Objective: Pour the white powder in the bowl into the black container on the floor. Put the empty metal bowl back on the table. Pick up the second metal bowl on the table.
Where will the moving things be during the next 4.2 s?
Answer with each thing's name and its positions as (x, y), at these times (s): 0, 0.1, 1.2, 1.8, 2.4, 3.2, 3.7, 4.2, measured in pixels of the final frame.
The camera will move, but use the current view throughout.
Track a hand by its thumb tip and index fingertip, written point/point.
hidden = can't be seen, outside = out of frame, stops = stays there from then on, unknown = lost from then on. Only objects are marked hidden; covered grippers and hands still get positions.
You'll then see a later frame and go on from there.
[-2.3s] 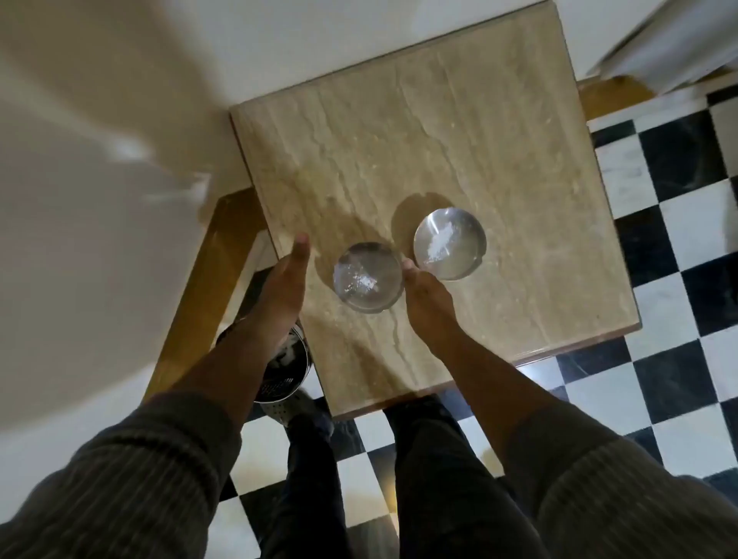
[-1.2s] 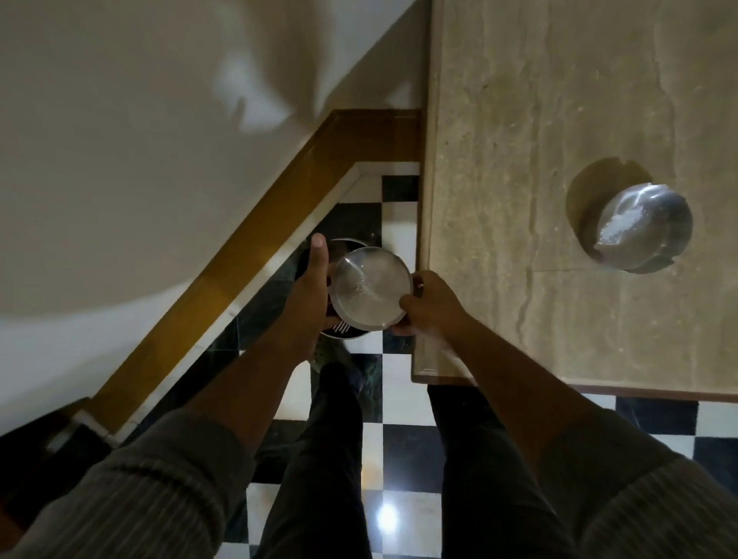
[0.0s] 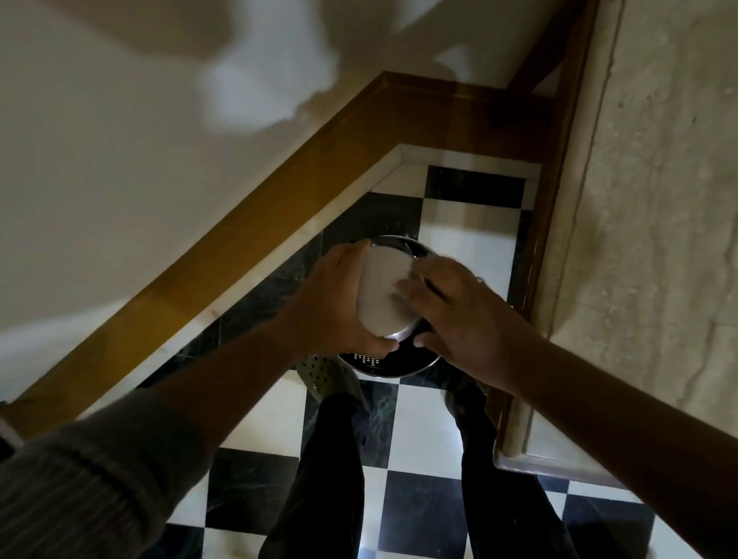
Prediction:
round metal bowl: (386, 292) (380, 297) (391, 298) (394, 288) (472, 280) (709, 258) (695, 250) (695, 246)
left hand: (396, 349)/(373, 249) (390, 354)/(362, 249) (418, 327)/(373, 250) (407, 316)/(376, 247) (429, 232)/(437, 233) outside/(705, 213) (723, 201)/(667, 205) outside
right hand: (414, 341)/(410, 273) (397, 333)/(433, 224) (372, 393)/(402, 253) (427, 326)/(415, 289) (534, 302)/(511, 310) outside/(718, 305) outside/(734, 280) outside

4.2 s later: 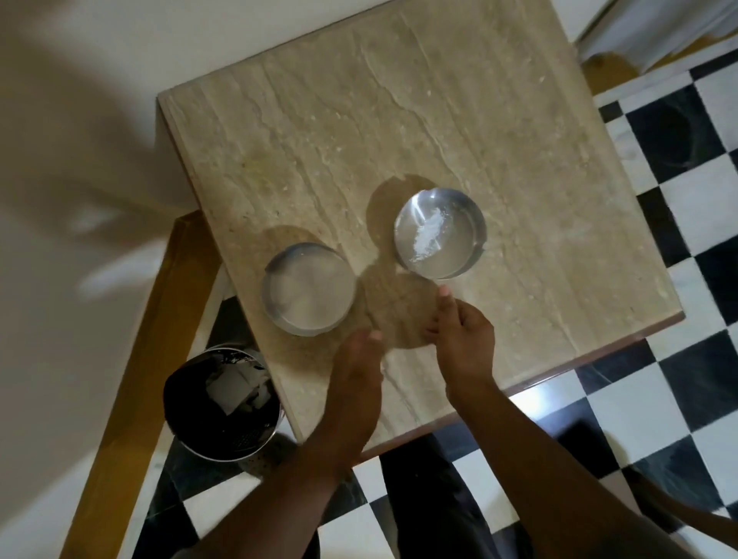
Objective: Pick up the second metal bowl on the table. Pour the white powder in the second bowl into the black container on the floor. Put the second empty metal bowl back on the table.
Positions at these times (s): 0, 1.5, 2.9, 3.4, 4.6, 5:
round metal bowl: (441, 234) (156, 369) (210, 402) (201, 396) (209, 410) (187, 385)
left hand: (374, 328)/(393, 332) (72, 387)/(105, 366) (223, 447)/(177, 365) (219, 440)/(163, 365) (145, 412)/(166, 399) (92, 399)/(134, 379)
right hand: (448, 282)/(428, 313) (193, 382)/(204, 356) (128, 481)/(141, 369) (128, 493)/(140, 372) (237, 401)/(246, 401) (239, 361)/(245, 367)

